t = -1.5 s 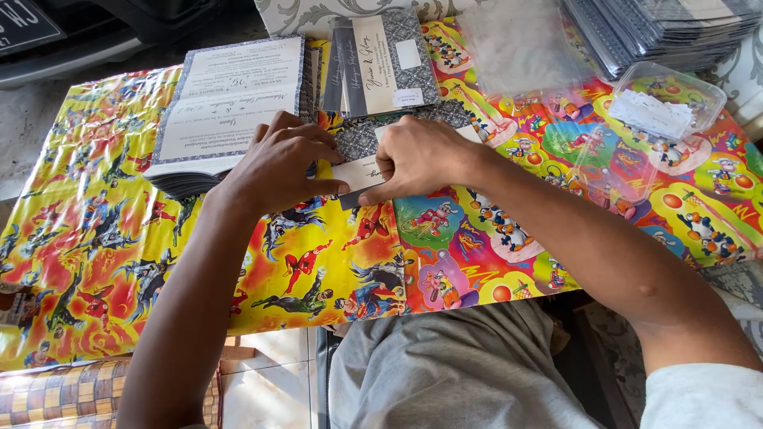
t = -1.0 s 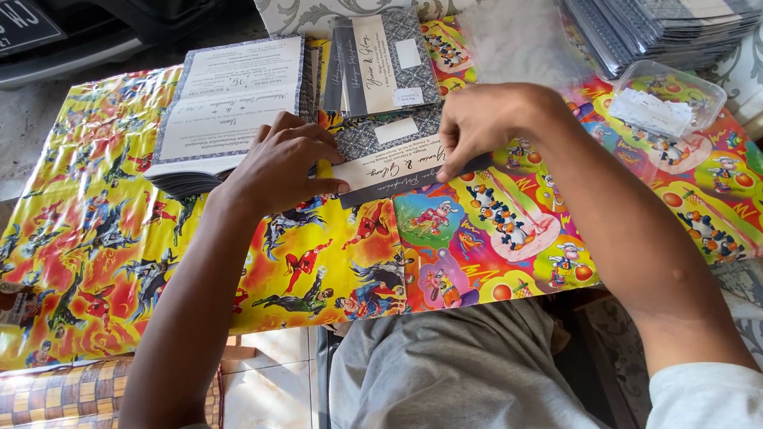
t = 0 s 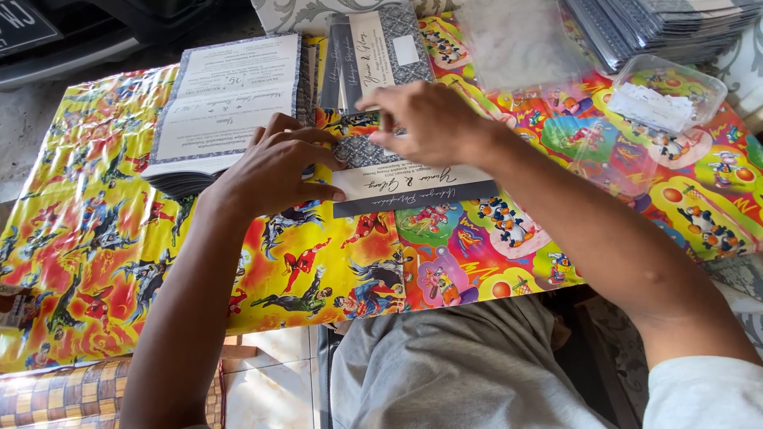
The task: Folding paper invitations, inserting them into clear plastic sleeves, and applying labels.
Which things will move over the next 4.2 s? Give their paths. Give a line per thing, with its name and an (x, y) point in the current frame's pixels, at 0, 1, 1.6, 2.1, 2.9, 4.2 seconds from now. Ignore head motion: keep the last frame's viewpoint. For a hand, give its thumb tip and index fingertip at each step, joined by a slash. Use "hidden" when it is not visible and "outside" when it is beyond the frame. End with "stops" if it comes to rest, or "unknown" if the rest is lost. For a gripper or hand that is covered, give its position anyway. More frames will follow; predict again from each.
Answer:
navy and cream patterned invitation card: (411, 174) (412, 178) (411, 173) (411, 168) (413, 169) (381, 135)
left hand: (342, 201)/(345, 172) (346, 195)/(343, 171) (349, 193)/(344, 170) (345, 201)/(344, 168) (346, 211)/(345, 175) (343, 123)/(328, 112)
right hand: (374, 142)/(359, 107) (369, 143)/(354, 144) (403, 125)/(383, 134) (471, 104)/(445, 130) (456, 140)/(458, 106) (422, 42)/(434, 3)

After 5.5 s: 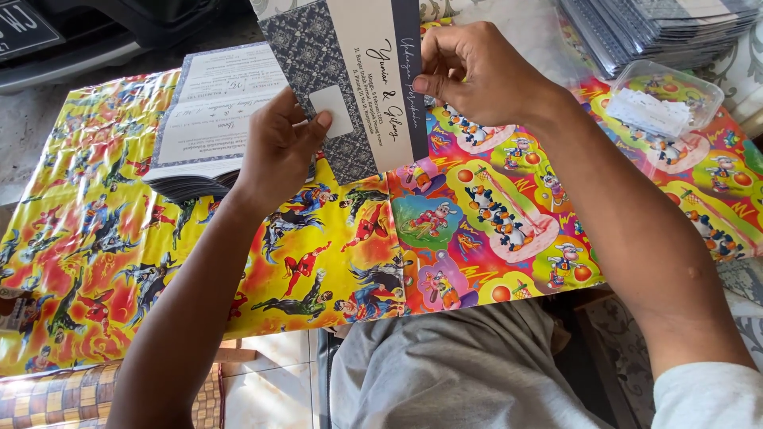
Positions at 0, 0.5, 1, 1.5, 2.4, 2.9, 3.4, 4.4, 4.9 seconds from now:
navy and cream patterned invitation card: (351, 83) (351, 87) (335, 75) (248, 122) (244, 165) (236, 168) stops
clear plastic sleeve: hidden hidden hidden hidden (513, 50) (479, 55) (414, 93) (394, 82) (383, 63)
left hand: (329, 116)/(292, 135) (328, 110)/(326, 103) (306, 94)/(300, 82) (223, 92)/(184, 56) (235, 137)/(193, 107) (310, 113)/(284, 65) (357, 135)/(317, 64) (308, 92)/(321, 96) (280, 78)/(293, 81)
right hand: (414, 85)/(430, 84) (409, 85)/(423, 85) (397, 112)/(416, 108) (363, 144)/(360, 138) (525, 100)/(512, 76) (480, 37)/(453, 44) (412, 65)/(411, 68) (461, 10)/(455, 24) (468, 6)/(459, 23)

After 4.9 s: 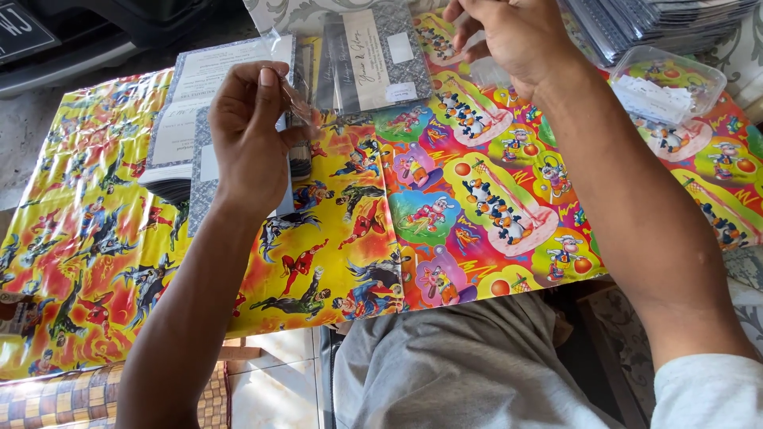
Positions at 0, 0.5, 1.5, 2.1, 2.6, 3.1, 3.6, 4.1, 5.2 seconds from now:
clear plastic sleeve: (376, 57) (348, 70) (340, 131) (349, 124) (357, 134) (371, 131) (358, 133) (344, 135) (259, 124)
left hand: (270, 75)/(284, 77) (291, 89)/(299, 62) (304, 87)/(286, 82) (286, 95)/(288, 60) (301, 103)/(309, 66) (317, 105)/(316, 69) (304, 91)/(306, 65) (296, 81)/(303, 75) (197, 76)/(222, 53)
right hand: outside/(453, 13) (362, 128)/(370, 35) (367, 82)/(356, 83) (378, 73)/(383, 29) (366, 88)/(351, 76) (390, 44)/(387, 40) (400, 80)/(362, 86) (390, 93)/(349, 121) (367, 127)/(341, 117)

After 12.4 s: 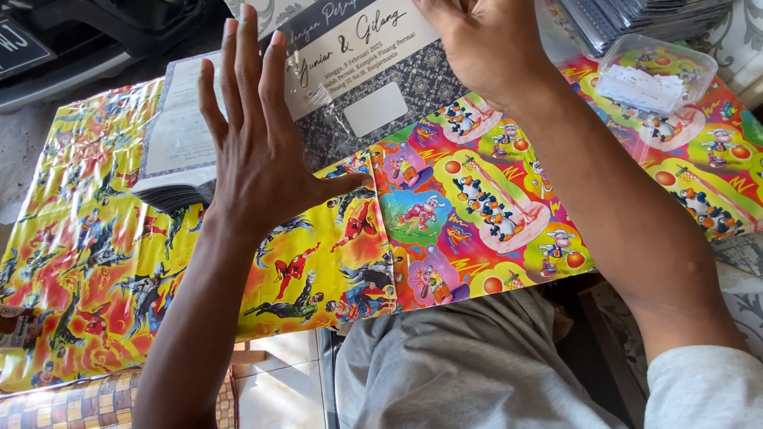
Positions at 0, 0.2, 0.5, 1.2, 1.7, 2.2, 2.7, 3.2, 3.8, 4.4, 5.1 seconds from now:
navy and cream patterned invitation card: (355, 74) (354, 83) (340, 97) (303, 113) (265, 135) (258, 133) (253, 129) (266, 129) (334, 127) (362, 131) (388, 175)
clear plastic sleeve: (244, 141) (245, 146) (257, 143) (261, 140) (265, 136) (258, 133) (259, 125) (271, 126) (335, 122) (361, 126) (388, 173)
left hand: (387, 171)/(281, 40) (362, 161)/(282, 45) (372, 166)/(295, 51) (375, 159)/(284, 49) (377, 159)/(290, 54) (365, 155)/(278, 50) (362, 136)/(253, 43) (362, 147)/(266, 50) (310, 109)/(256, 55) (321, 129)/(300, 103) (306, 108)/(305, 105)

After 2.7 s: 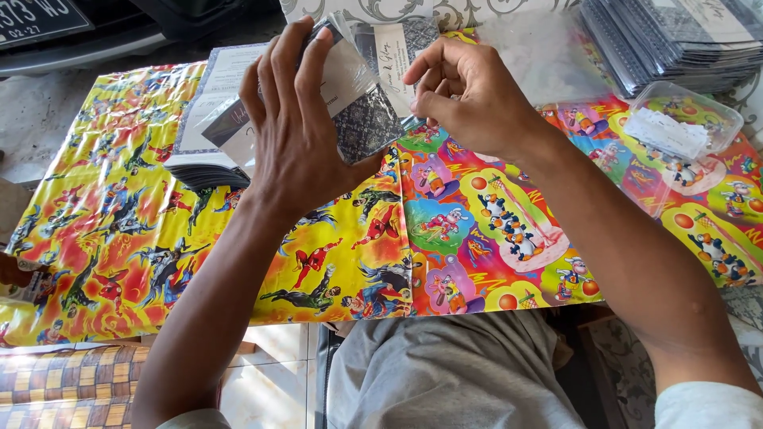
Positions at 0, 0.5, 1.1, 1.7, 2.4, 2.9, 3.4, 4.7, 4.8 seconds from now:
navy and cream patterned invitation card: (308, 119) (318, 121) (381, 128) (406, 136) (420, 182) (442, 205) (441, 206) (437, 201) (436, 201)
clear plastic sleeve: (312, 117) (323, 119) (383, 124) (406, 131) (421, 179) (441, 203) stops
left hand: (404, 141)/(327, 40) (401, 151)/(336, 48) (363, 108)/(320, 51) (372, 128)/(353, 101) (354, 107)/(353, 104) (372, 150)/(371, 144) (372, 148)/(378, 144) (372, 148)/(374, 145) (367, 146)/(371, 149)
right hand: (413, 104)/(409, 85) (402, 83)/(406, 92) (450, 63)/(450, 70) (448, 54)/(442, 28) (435, 92)/(433, 83) (448, 131)/(442, 127) (447, 138)/(439, 132) (445, 129)/(430, 129) (447, 128)/(433, 129)

